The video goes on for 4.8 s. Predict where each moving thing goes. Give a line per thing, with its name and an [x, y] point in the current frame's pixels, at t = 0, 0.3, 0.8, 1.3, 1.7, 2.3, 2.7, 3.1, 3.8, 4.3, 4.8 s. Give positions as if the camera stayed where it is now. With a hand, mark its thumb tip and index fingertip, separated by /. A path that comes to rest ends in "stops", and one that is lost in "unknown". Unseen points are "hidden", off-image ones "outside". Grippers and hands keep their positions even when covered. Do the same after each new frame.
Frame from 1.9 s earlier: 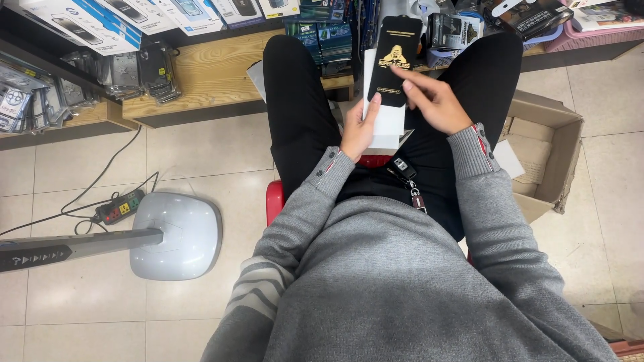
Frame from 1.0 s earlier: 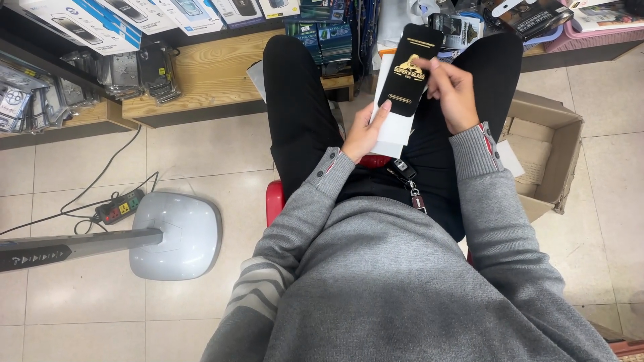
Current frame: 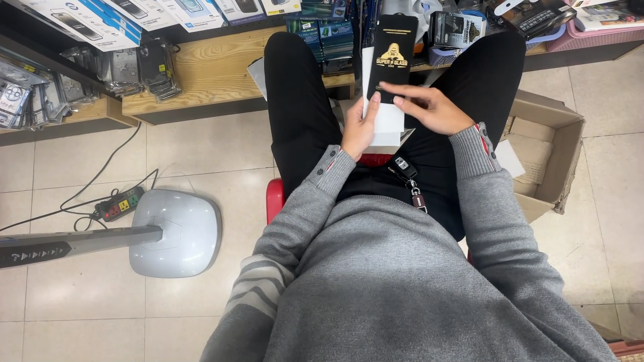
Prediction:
black screen protector with gold logo: [392, 59] [397, 60] [418, 73] [406, 65] [399, 61] [425, 82] [413, 70] [402, 63] [413, 67] [415, 70] [389, 57]
white paper sleeve: [384, 116] [387, 117] [396, 126] [392, 122] [388, 118] [399, 131] [393, 125] [389, 119] [394, 123] [394, 125] [383, 114]
left hand: [379, 92]/[386, 103] [381, 94]/[389, 104] [393, 106]/[399, 114] [387, 102]/[393, 109] [384, 95]/[391, 109] [398, 111]/[399, 124] [390, 105]/[395, 113] [384, 94]/[390, 109] [389, 104]/[396, 110] [391, 105]/[398, 111] [376, 89]/[385, 100]
right hand: [392, 99]/[379, 84] [400, 91]/[390, 91] [447, 52]/[445, 30] [404, 89]/[395, 66] [400, 101]/[387, 91] [449, 52]/[443, 31] [404, 89]/[393, 68] [396, 98]/[382, 86] [446, 55]/[417, 57] [440, 55]/[432, 32] [399, 99]/[386, 90]

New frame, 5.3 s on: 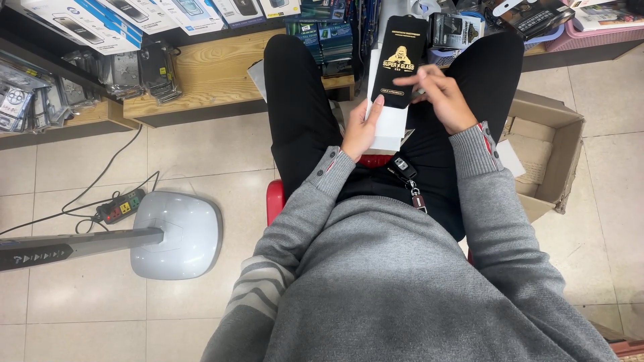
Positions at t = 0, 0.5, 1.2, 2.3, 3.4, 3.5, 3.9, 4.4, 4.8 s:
black screen protector with gold logo: [399, 61] [416, 74] [387, 61] [418, 76] [410, 68] [413, 69] [424, 82] [406, 67] [386, 58]
white paper sleeve: [388, 119] [396, 128] [382, 115] [396, 129] [392, 125] [393, 126] [399, 132] [390, 122] [383, 115]
left hand: [381, 99]/[390, 101] [391, 107]/[398, 114] [375, 93]/[383, 104] [393, 110]/[397, 121] [390, 102]/[393, 118] [391, 104]/[396, 118] [396, 114]/[399, 126] [385, 104]/[393, 103] [374, 94]/[382, 104]
right hand: [420, 73]/[398, 80] [446, 53]/[447, 27] [397, 102]/[387, 84] [446, 52]/[442, 29] [400, 87]/[383, 82] [409, 77]/[391, 71] [443, 56]/[442, 31] [399, 93]/[388, 72] [392, 106]/[381, 95]

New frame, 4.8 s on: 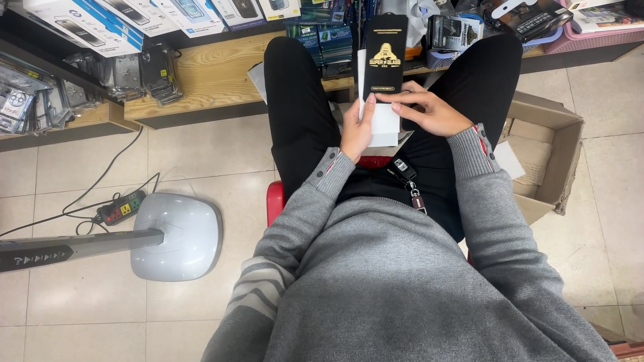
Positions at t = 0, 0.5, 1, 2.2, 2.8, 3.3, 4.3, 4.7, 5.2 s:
black screen protector with gold logo: [385, 58] [398, 61] [414, 69] [454, 45] [436, 51] [430, 59] [409, 88] [400, 103] [392, 125]
white paper sleeve: [382, 115] [388, 119] [393, 126] [395, 126] [396, 127] [396, 129] [395, 130] [393, 129] [391, 127]
left hand: [373, 95]/[382, 104] [381, 101]/[386, 112] [390, 107]/[393, 119] [389, 105]/[396, 106] [387, 104]/[395, 103] [388, 105]/[397, 106] [389, 107]/[399, 110] [387, 104]/[394, 113] [384, 103]/[391, 106]
right hand: [392, 106]/[381, 95] [420, 71]/[402, 76] [441, 59]/[465, 25] [462, 48]/[468, 36] [444, 55]/[451, 40] [441, 58]/[441, 43] [422, 72]/[430, 43] [416, 78]/[414, 62] [409, 84]/[403, 84]

